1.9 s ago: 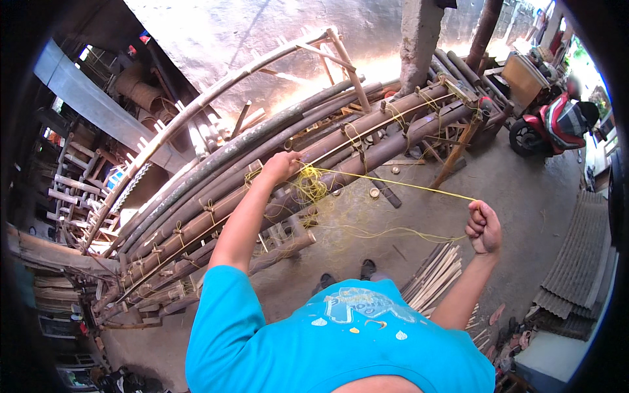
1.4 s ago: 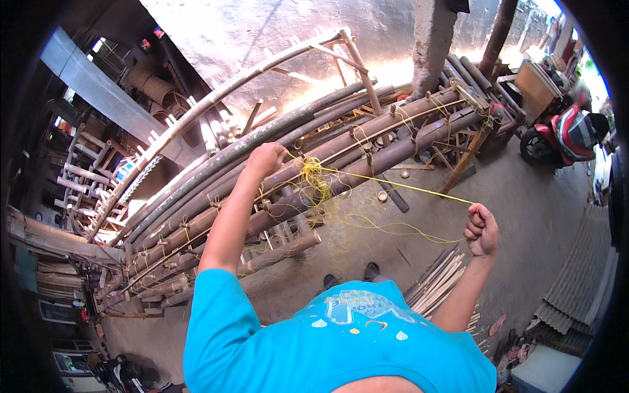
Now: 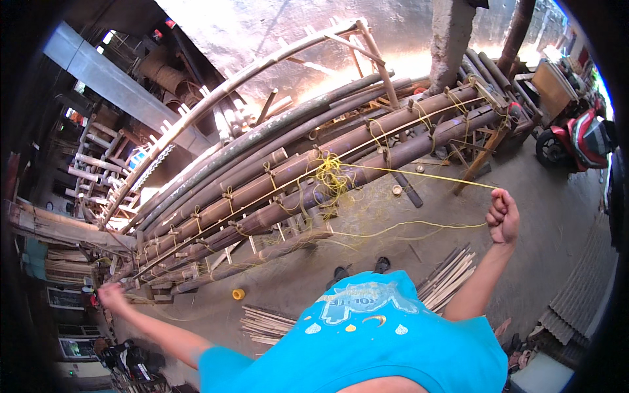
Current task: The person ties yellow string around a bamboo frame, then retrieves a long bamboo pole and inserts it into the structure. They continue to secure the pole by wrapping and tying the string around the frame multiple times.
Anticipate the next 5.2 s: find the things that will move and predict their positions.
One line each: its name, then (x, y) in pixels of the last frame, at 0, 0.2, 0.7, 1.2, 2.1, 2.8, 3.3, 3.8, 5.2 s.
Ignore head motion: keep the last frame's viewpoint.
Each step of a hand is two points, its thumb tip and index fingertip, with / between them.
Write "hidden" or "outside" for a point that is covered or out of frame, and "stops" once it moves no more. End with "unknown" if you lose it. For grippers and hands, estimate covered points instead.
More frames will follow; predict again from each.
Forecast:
left hand: (107, 284)/(107, 280) (208, 225)/(203, 218) (324, 162)/(330, 155) (311, 153)/(310, 152) (326, 152)/(329, 149) (327, 166)/(324, 168) (319, 165)/(312, 155) (337, 163)/(329, 160) (304, 172)/(305, 174)
right hand: (506, 192)/(496, 193) (511, 176)/(501, 177) (497, 233)/(487, 235) (496, 214)/(486, 217) (494, 229)/(486, 231) (498, 220)/(488, 223) (499, 222)/(488, 224) (502, 216)/(491, 220) (490, 203)/(484, 202)

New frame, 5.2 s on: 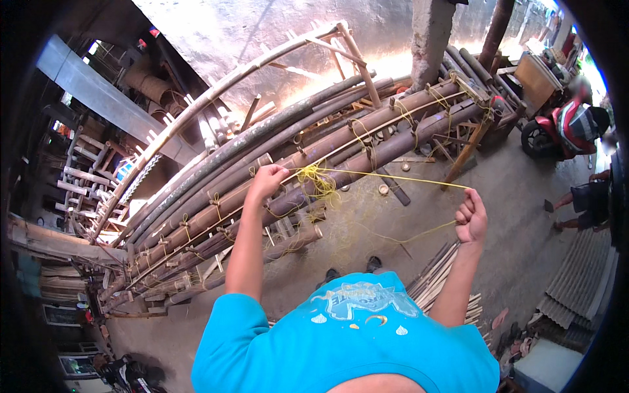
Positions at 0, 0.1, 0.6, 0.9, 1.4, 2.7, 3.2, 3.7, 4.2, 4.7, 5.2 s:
yellow string: (316, 180) (323, 178) (327, 173) (325, 175) (325, 190) (322, 185) (322, 182) (319, 178) (317, 193) (303, 195) (329, 202)
left hand: (287, 171)/(288, 174) (295, 172)/(294, 170) (317, 156)/(311, 160) (314, 162)/(317, 168) (335, 208)/(332, 211) (208, 228)/(214, 229) (275, 216)/(279, 217) (318, 182)/(314, 184) (317, 279)/(309, 268) (195, 314)/(184, 308) (216, 336)/(218, 347)
right hand: (475, 192)/(468, 191) (478, 193)/(472, 192) (477, 204)/(471, 204) (477, 202)/(470, 203) (472, 194)/(465, 195) (475, 175)/(467, 174) (473, 193)/(466, 193) (469, 212)/(462, 213) (475, 194)/(468, 196) (480, 173)/(473, 173) (511, 182)/(504, 182)

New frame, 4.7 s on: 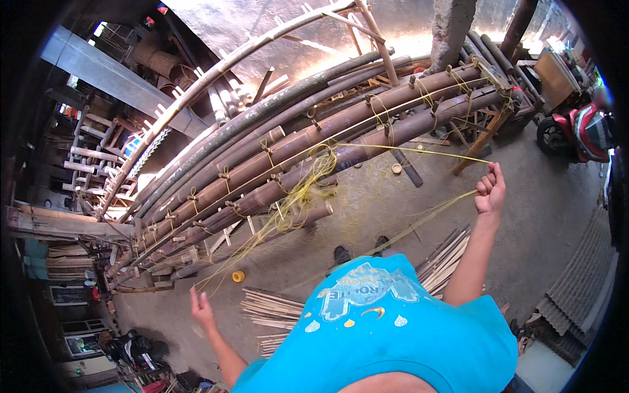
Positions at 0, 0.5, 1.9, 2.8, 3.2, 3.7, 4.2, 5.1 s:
yellow string: (316, 175) (343, 183) (397, 188) (352, 176) (341, 183) (336, 186) (331, 186) (335, 182)
left hand: (201, 295)/(190, 289) (222, 317)/(223, 327) (349, 210)/(351, 201) (321, 161)/(321, 162) (325, 151)/(322, 143) (321, 157)/(318, 151) (327, 153)/(323, 147) (324, 143)/(326, 144)
right hand: (498, 165)/(492, 164) (529, 178)/(522, 178) (437, 252)/(433, 256) (409, 203)/(413, 198) (366, 146)/(372, 132) (339, 152)/(339, 151) (323, 127)/(324, 129) (326, 140)/(329, 138)

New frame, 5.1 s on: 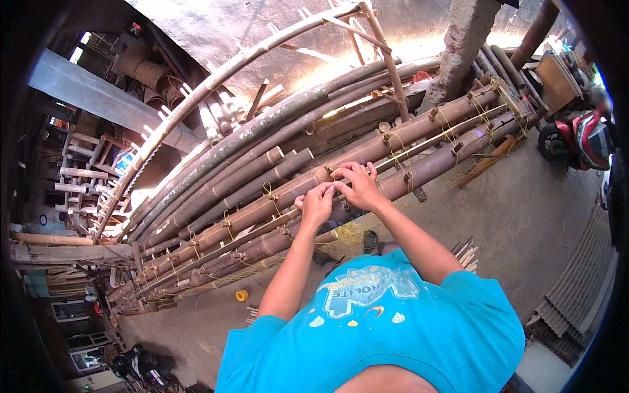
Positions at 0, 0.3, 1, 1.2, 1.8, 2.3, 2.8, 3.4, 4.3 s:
yellow string: (349, 230) (349, 231) (344, 222) (350, 225) (355, 251) hidden hidden hidden (282, 256)
left hand: (335, 187)/(337, 185) (335, 185)/(337, 185) (316, 134)/(317, 138) (319, 142)/(316, 141) (275, 167)/(268, 175) (426, 269)/(414, 260) (434, 296)/(424, 285) (438, 304)/(427, 292) (261, 171)/(264, 184)
right hand: (338, 184)/(341, 180) (340, 185)/(344, 183) (351, 240)/(355, 241) (383, 224)/(376, 228) (292, 229)/(298, 215) (362, 240)/(364, 241) (380, 246)/(382, 247) (386, 245)/(388, 246) (272, 218)/(271, 217)

